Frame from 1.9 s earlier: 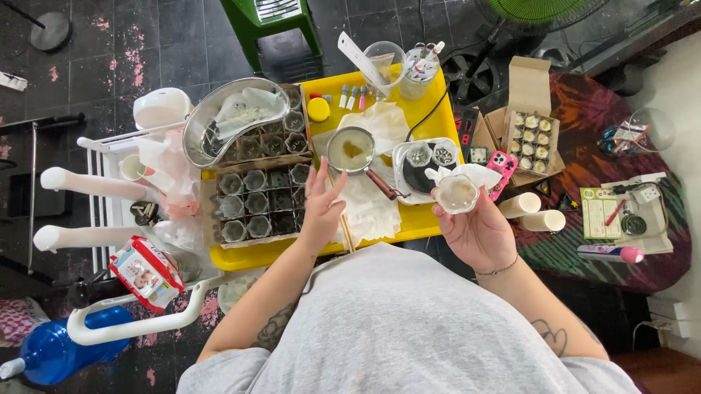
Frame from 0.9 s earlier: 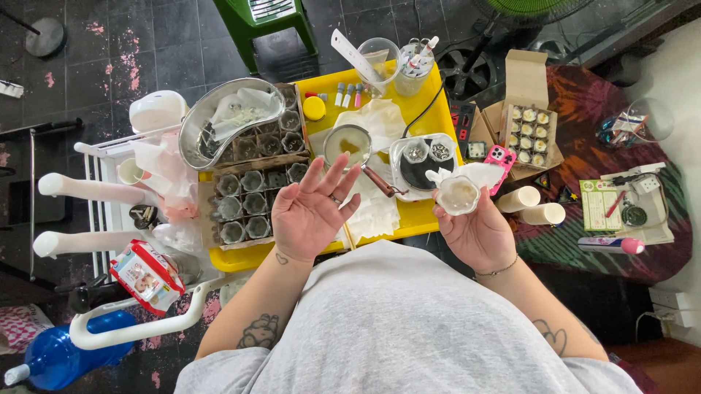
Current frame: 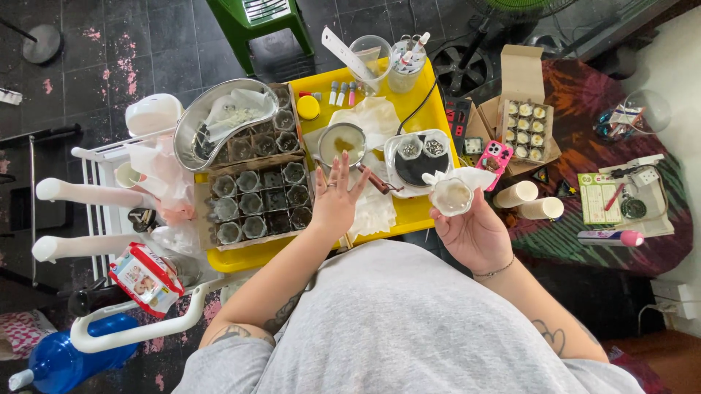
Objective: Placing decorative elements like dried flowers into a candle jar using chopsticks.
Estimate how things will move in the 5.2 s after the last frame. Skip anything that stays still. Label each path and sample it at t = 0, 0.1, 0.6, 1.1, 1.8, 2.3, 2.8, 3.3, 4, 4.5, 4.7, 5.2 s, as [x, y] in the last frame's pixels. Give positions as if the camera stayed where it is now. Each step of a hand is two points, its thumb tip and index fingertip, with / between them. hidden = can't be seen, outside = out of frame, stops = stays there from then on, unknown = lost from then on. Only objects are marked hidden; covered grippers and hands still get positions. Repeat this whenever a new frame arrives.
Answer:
small faceted glass candle jar: [451, 196] [452, 195] [449, 196] [427, 204] [418, 184] [431, 178] [435, 181] [439, 173] stops
crumpled white tissue: [473, 177] [474, 177] [471, 176] [448, 191] [493, 206] [507, 210] [500, 212] [498, 208] [455, 213] stops
left hand: [345, 198]/[367, 167] [345, 196]/[366, 166] [346, 205]/[348, 166] [427, 229]/[409, 156] [405, 201]/[408, 154] [421, 194]/[409, 143] [429, 208]/[418, 145] [339, 190]/[306, 150] [387, 200]/[380, 197] [375, 202]/[367, 198] [374, 206]/[369, 203] [369, 213]/[363, 167]
right hand: [482, 190]/[451, 181] [483, 189]/[451, 181] [479, 190]/[448, 181] [443, 208]/[427, 182] [496, 214]/[484, 200] [510, 216]/[496, 205] [503, 219]/[491, 210] [507, 214]/[492, 205] [464, 225]/[454, 217] [471, 224]/[456, 215] stops

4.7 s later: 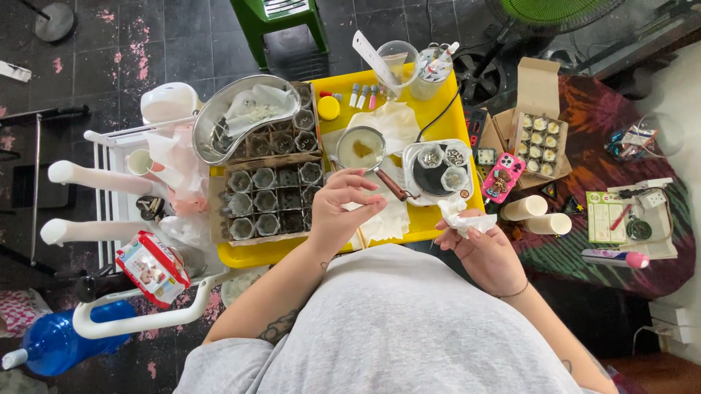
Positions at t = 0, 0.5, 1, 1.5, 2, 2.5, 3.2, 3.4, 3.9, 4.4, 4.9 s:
small faceted glass candle jar: [267, 225] [267, 225] [267, 225] [267, 225] [267, 225] [267, 225] [267, 225] [267, 225] [260, 218] [256, 215] [305, 215]
crumpled white tissue: [464, 219] [465, 221] [471, 226] [466, 220] [461, 215] [446, 211] [425, 208] [427, 207] [437, 211] stops
left hand: [382, 206]/[377, 203] [376, 212]/[374, 166] [370, 200]/[354, 157] [371, 203]/[352, 164] [326, 186]/[361, 170] [304, 195]/[348, 186] [277, 229]/[261, 213] [275, 226]/[256, 212] [276, 227]/[251, 214] [272, 228]/[246, 216] [301, 211]/[309, 193]
right hand: [473, 231]/[457, 221] [477, 232]/[458, 225] [483, 235]/[464, 227] [477, 230]/[455, 221] [474, 225]/[452, 217] [459, 220]/[435, 213] [438, 217]/[412, 209] [439, 215]/[415, 208] [451, 218]/[426, 211] [451, 223]/[426, 216] [452, 219]/[424, 208]

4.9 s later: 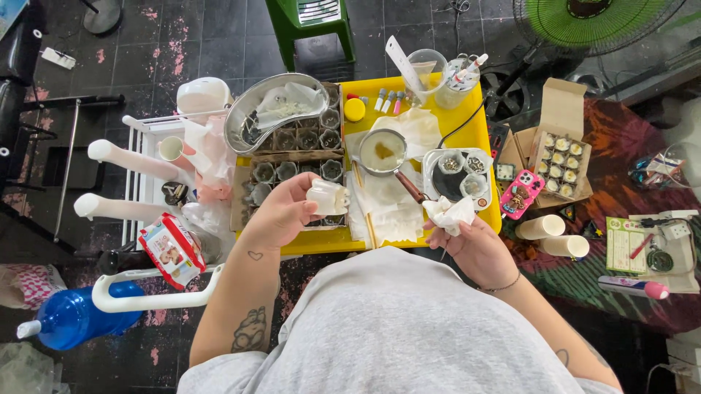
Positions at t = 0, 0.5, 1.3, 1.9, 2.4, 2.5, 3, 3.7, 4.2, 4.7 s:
small faceted glass candle jar: [328, 198] [370, 168] [398, 164] [396, 166] [386, 162] [383, 163] [385, 166] [397, 166] [383, 159] [370, 163]
crumpled white tissue: [450, 214] [437, 232] [405, 194] [406, 199] [420, 190] [422, 191] [417, 201] [425, 197] [426, 197] hidden
left hand: [317, 206]/[325, 189] [365, 184]/[362, 157] [395, 174]/[387, 154] [392, 178]/[387, 157] [370, 163]/[376, 151] [366, 163]/[373, 151] [368, 168]/[371, 152] [384, 177]/[386, 155] [371, 173]/[370, 148] [362, 174]/[360, 151]
right hand: [464, 223]/[437, 211] [428, 231]/[444, 239] [397, 195]/[402, 194] [397, 206]/[412, 208] [422, 185]/[415, 159] [425, 184]/[414, 175] [409, 202]/[421, 208] [419, 194]/[412, 195] [426, 192]/[423, 198] [395, 227]/[402, 231]

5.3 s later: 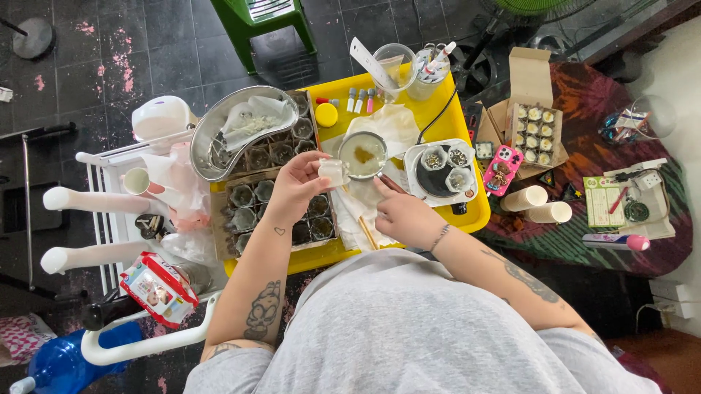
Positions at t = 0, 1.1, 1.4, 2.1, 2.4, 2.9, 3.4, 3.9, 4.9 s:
small faceted glass candle jar: [333, 172] [331, 186] [327, 183] [299, 193] [302, 197] [310, 195] [331, 189] [345, 188] [342, 205]
crumpled white tissue: hidden [378, 238] [374, 237] hidden hidden hidden [384, 244] [412, 231] [397, 240]
left hand: [326, 179]/[325, 157] [322, 201]/[321, 168] [320, 197]/[318, 166] [291, 206]/[287, 177] [293, 209]/[290, 182] [301, 205]/[302, 177] [325, 202]/[322, 172] [345, 206]/[336, 178] [346, 218]/[349, 191]
right hand: [378, 221]/[392, 224] [370, 242]/[394, 241] [365, 242]/[389, 240] [350, 207]/[356, 210] [355, 215]/[364, 215] [367, 222]/[384, 221] [376, 237]/[392, 243] [409, 209]/[399, 216] [386, 228]/[371, 225]

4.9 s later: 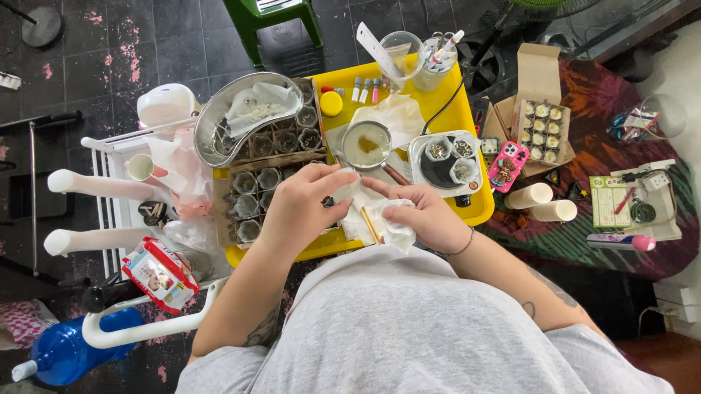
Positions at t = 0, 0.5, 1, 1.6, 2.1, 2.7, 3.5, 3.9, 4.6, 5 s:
small faceted glass candle jar: [345, 188] [340, 192] [334, 195] [294, 215] [279, 217] [345, 215] [380, 203] [390, 199] [438, 188] [481, 206]
crumpled white tissue: [399, 225] [398, 221] [395, 224] hidden hidden [389, 186] [389, 230] [397, 226] [453, 225] [490, 243]
left hand: [348, 201]/[353, 174] [345, 207]/[348, 177] [340, 211]/[343, 183] [285, 232]/[286, 198] [262, 234]/[267, 195] [334, 237]/[338, 204] [367, 221]/[376, 201] [376, 217]/[381, 205] [346, 197]/[364, 147] [350, 194]/[351, 150]
right hand: [388, 213]/[373, 210] [385, 210]/[367, 197] [384, 215]/[367, 206] [368, 205]/[377, 204] [376, 204]/[379, 206] [396, 181]/[386, 167] [380, 228]/[375, 181] [389, 221]/[386, 176] [461, 203]/[436, 166] [506, 227]/[476, 188]

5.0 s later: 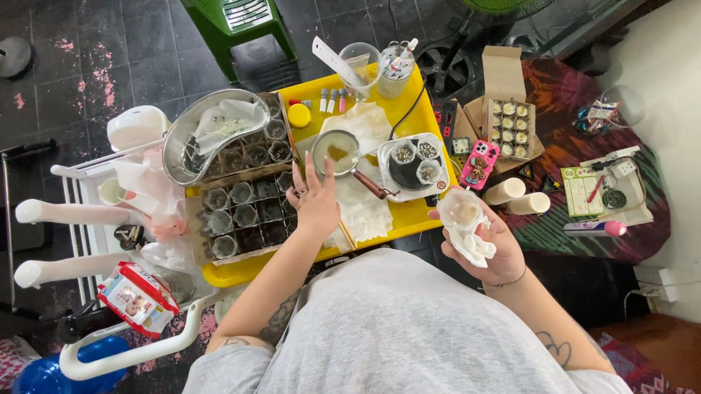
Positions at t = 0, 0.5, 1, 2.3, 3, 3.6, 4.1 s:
small faceted glass candle jar: [459, 209] [457, 212] [449, 215] [449, 221] [445, 216] [390, 214] [374, 212]
crumpled white tissue: [471, 245] [470, 247] [463, 250] [463, 254] [459, 250] [412, 239] [394, 235]
left hand: [332, 205]/[330, 161] [319, 201]/[323, 166] [321, 213]/[332, 179] [335, 203]/[320, 171] [342, 194]/[331, 156] [273, 182]/[304, 152] [368, 229]/[361, 178]
right hand: [484, 228]/[453, 191] [482, 228]/[451, 194] [474, 230]/[443, 196] [474, 234]/[442, 199] [468, 231]/[438, 196] [408, 224]/[384, 194] [388, 225]/[367, 199]

